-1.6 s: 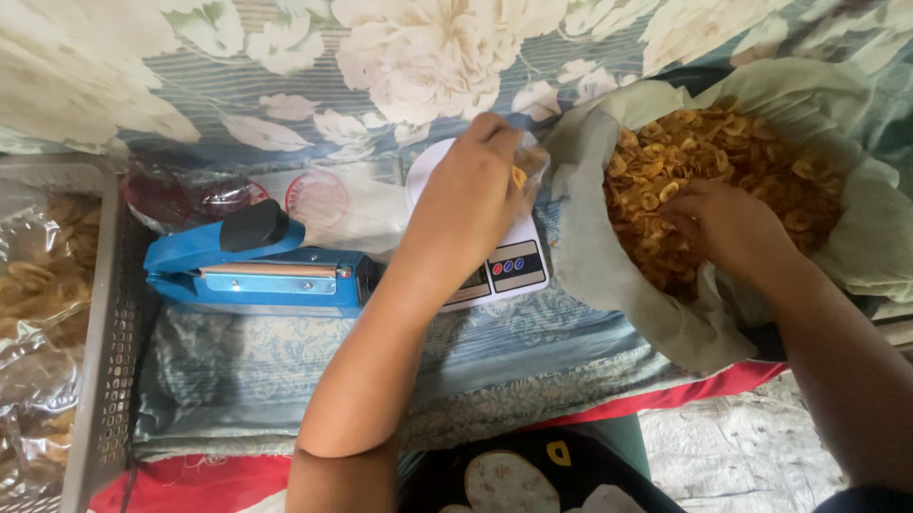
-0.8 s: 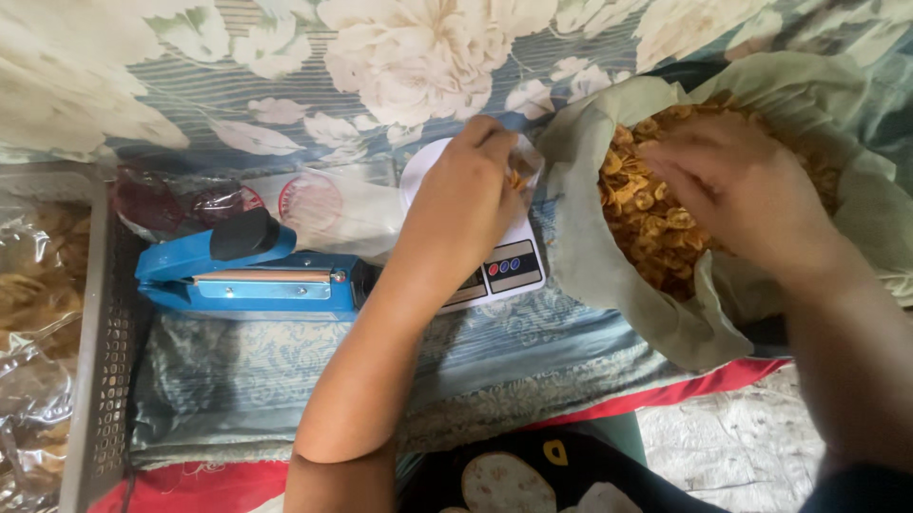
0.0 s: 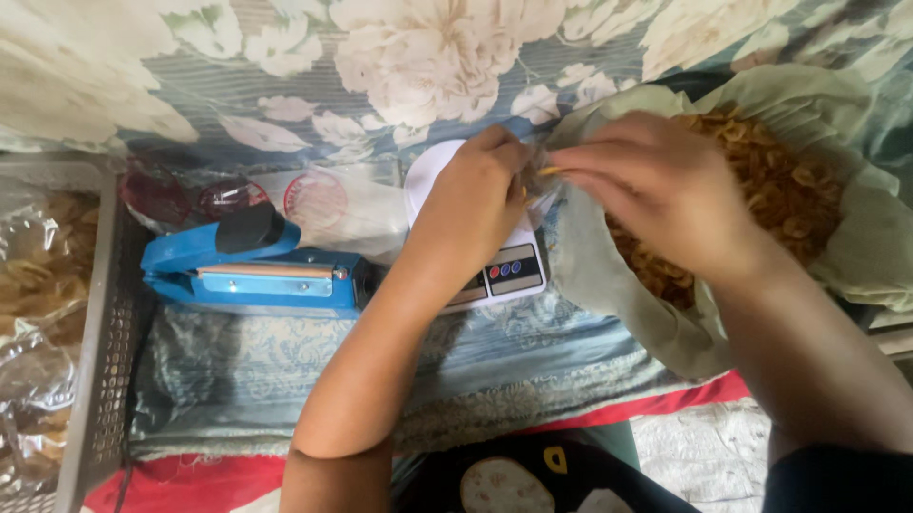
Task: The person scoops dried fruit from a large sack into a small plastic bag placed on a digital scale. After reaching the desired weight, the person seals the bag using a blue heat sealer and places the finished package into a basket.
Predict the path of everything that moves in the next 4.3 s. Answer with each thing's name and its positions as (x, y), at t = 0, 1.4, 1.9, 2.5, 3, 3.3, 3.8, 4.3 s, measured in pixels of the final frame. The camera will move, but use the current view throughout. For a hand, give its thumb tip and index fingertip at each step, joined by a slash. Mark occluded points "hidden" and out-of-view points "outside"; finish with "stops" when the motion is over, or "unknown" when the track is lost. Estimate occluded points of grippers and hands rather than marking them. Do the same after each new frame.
small clear plastic bag of banana chips: (531, 182) (498, 170) (507, 174) (514, 173) (518, 174) (506, 175) (504, 171) (511, 174)
yellow banana chip: hidden hidden hidden (653, 213) (599, 153) hidden hidden hidden
left hand: (514, 178)/(533, 157) (476, 167)/(489, 131) (485, 166)/(499, 134) (496, 168)/(507, 137) (498, 176)/(512, 148) (487, 170)/(501, 141) (478, 165)/(496, 132) (491, 167)/(504, 140)
right hand: (570, 186)/(556, 154) (657, 244)/(648, 218) (660, 245)/(654, 231) (660, 220)/(659, 212) (612, 160)/(615, 141) (583, 148)/(567, 118) (673, 223)/(663, 205) (659, 195)/(660, 193)

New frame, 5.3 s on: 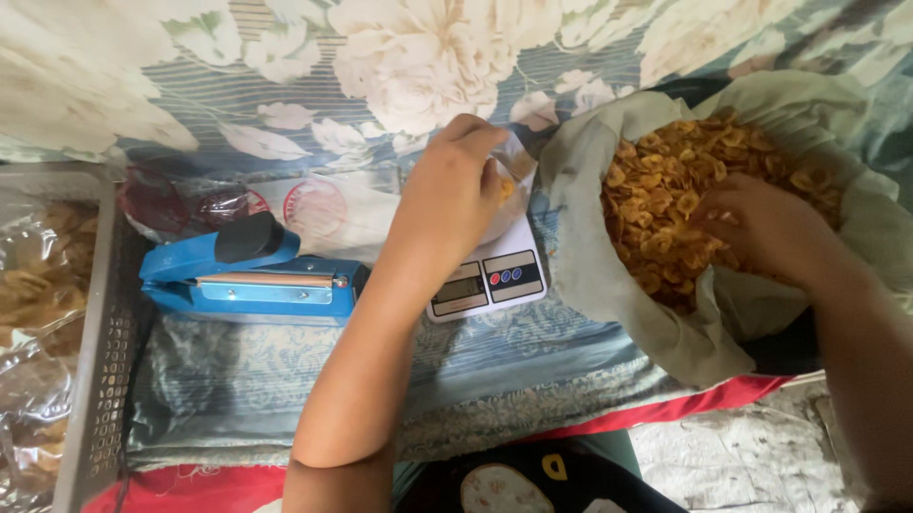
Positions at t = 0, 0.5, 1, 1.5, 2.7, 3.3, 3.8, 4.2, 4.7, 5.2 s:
small clear plastic bag of banana chips: (511, 180) (506, 183) (489, 178) (471, 183) (447, 177) (457, 187) (490, 187) (482, 193) (478, 178) (476, 173)
yellow banana chip: hidden hidden hidden hidden hidden (661, 192) (589, 175) hidden hidden hidden
left hand: (485, 170)/(505, 137) (479, 172)/(503, 144) (442, 159)/(470, 149) (452, 183)/(474, 185) (500, 245)/(519, 239) (502, 224)/(513, 184) (477, 152)/(474, 143) (470, 155)/(465, 143) (448, 159)/(469, 163) (453, 160)/(477, 144)
right hand: (702, 223)/(696, 218) (532, 170)/(525, 145) (526, 173)/(529, 172) (528, 185)/(511, 173) (704, 230)/(696, 191) (660, 210)/(663, 188) (601, 189)/(598, 159) (530, 162)/(524, 135) (661, 218)/(645, 193) (618, 192)/(623, 167)

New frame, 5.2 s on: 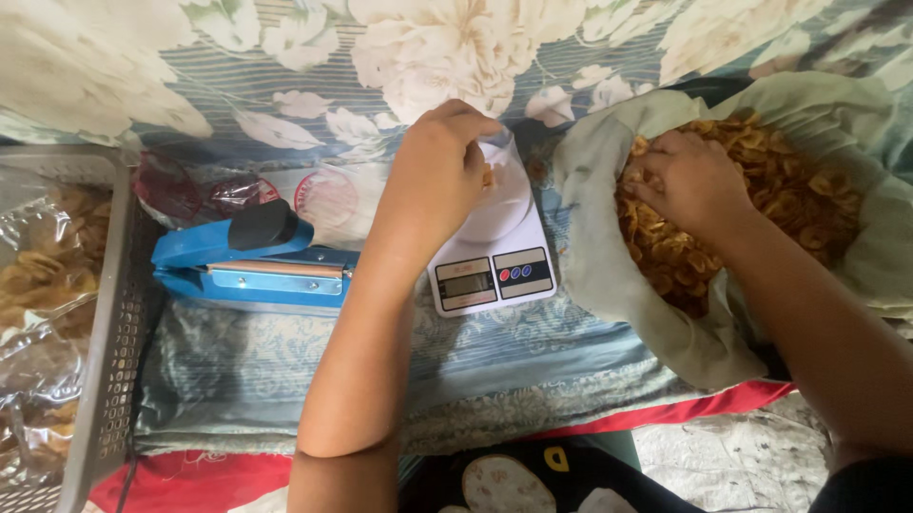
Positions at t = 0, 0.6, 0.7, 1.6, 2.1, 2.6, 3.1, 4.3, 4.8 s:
small clear plastic bag of banana chips: (492, 168) (500, 161) (497, 163) (488, 195) (500, 195) (463, 178) (500, 190) (501, 176) (490, 171)
left hand: (470, 155)/(494, 139) (480, 146)/(503, 124) (491, 150)/(506, 123) (476, 166)/(492, 153) (510, 207)/(510, 181) (504, 200)/(518, 166) (502, 183)/(492, 178) (502, 159)/(494, 140) (488, 118)/(480, 115)
right hand: (632, 192)/(638, 167) (551, 168)/(563, 153) (509, 156)/(516, 137) (662, 182)/(647, 146) (667, 211)/(653, 192) (667, 203)/(664, 184) (701, 199)/(708, 191) (596, 182)/(589, 167) (651, 220)/(666, 212)

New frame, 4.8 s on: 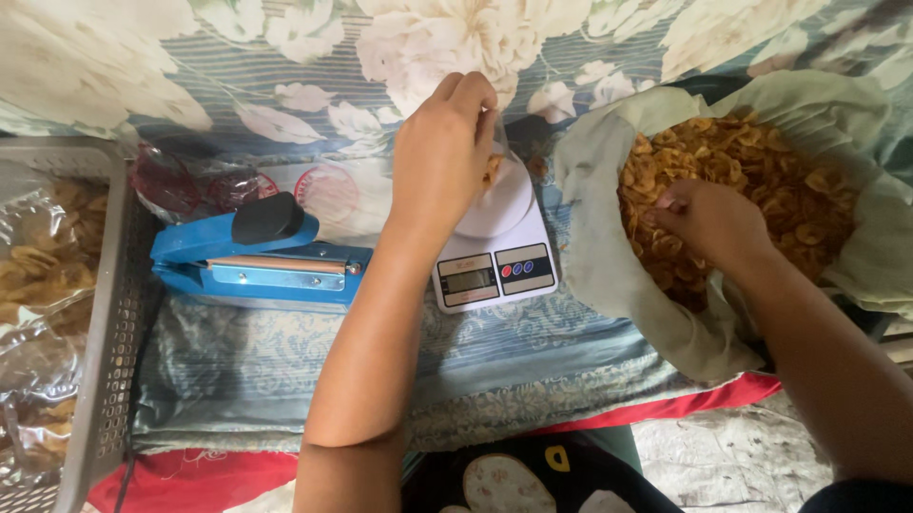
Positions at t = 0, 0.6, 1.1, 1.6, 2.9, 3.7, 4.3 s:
small clear plastic bag of banana chips: (494, 162) (499, 162) (491, 179) (478, 184) (532, 197) (472, 74) (461, 87)
yellow banana chip: (651, 218) (580, 233) hidden hidden hidden hidden hidden
left hand: (492, 109)/(485, 106) (498, 135)/(489, 126) (485, 178)/(488, 166) (472, 162)/(462, 144) (477, 71)/(500, 84) (430, 58)/(461, 42) (421, 51)/(447, 51)
right hand: (651, 215)/(666, 207) (605, 233)/(601, 219) (546, 180)/(552, 170) (703, 132)/(695, 112) (555, 167)/(557, 158) (534, 26)/outside (509, 66)/(504, 53)

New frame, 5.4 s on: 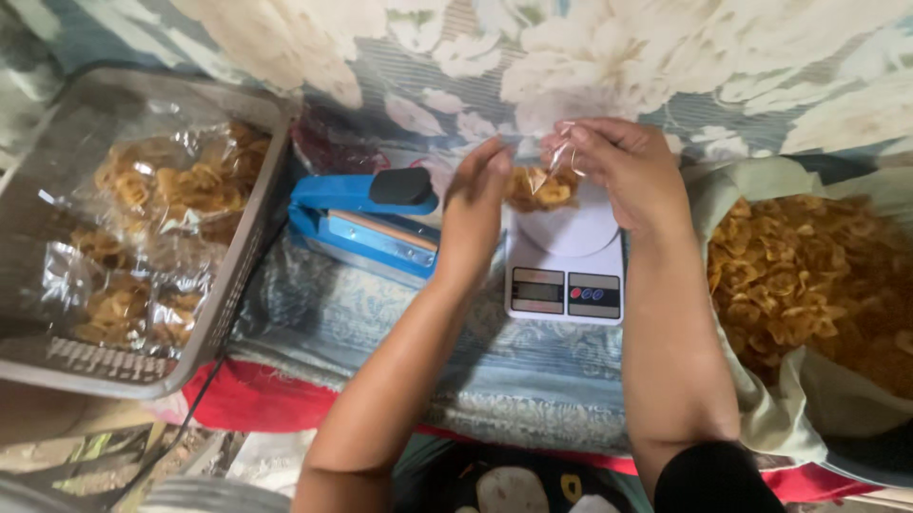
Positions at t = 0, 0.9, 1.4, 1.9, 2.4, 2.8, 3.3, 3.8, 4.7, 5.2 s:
small clear plastic bag of banana chips: (542, 178) (373, 251) (360, 251) (378, 228) (373, 246) (371, 240) (375, 199) (373, 199) (375, 240) (369, 246)
left hand: (502, 168)/(499, 150) (361, 264)/(341, 241) (380, 271)/(338, 237) (378, 270)/(334, 238) (381, 270)/(330, 238) (380, 271)/(323, 238) (369, 267)/(339, 240) (349, 261)/(339, 237) (366, 244)/(354, 231) (372, 255)/(358, 242)
right hand: (577, 126)/(561, 124) (393, 264)/(360, 229) (377, 254)/(342, 222) (396, 227)/(370, 184) (389, 230)/(365, 201) (410, 245)/(385, 219) (412, 247)/(388, 220) (414, 245)/(389, 220) (394, 222)/(364, 198) (391, 225)/(364, 202)

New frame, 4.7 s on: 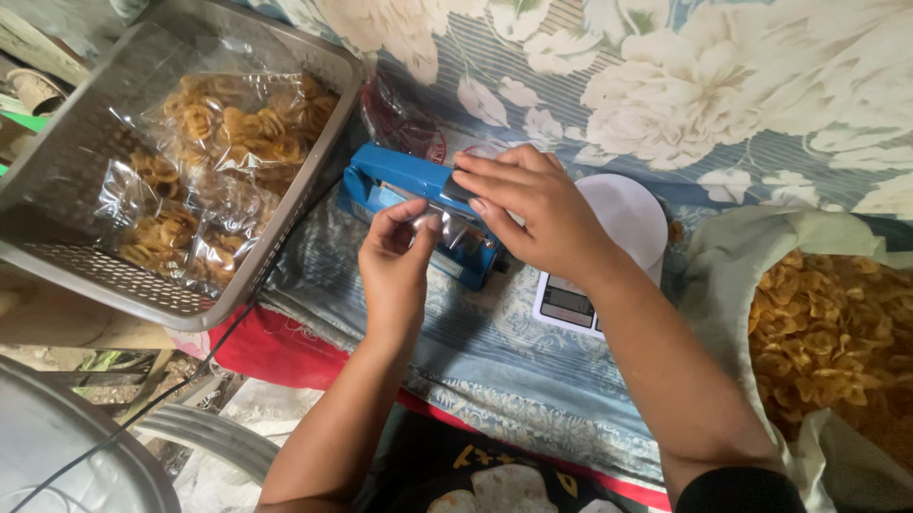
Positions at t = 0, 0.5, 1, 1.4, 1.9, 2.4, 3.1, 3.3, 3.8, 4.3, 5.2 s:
small clear plastic bag of banana chips: (449, 221) (437, 226) (437, 223) (436, 222) (440, 219) (452, 179) (457, 179) (455, 179) (455, 217) (459, 213) (449, 223)
left hand: (434, 223)/(423, 208) (433, 235)/(421, 219) (435, 238)/(416, 213) (438, 240)/(416, 214) (436, 239)/(414, 213) (399, 228)/(366, 209) (423, 234)/(415, 218) (427, 237)/(421, 221) (435, 234)/(424, 218) (444, 214)/(433, 200) (441, 232)/(427, 217)
right hand: (478, 208)/(455, 177) (475, 209)/(454, 181) (480, 228)/(462, 196) (480, 226)/(461, 195) (483, 230)/(462, 200) (485, 230)/(468, 203) (489, 232)/(473, 205) (486, 232)/(472, 204) (484, 228)/(471, 194) (476, 194)/(460, 162) (480, 212)/(462, 177)

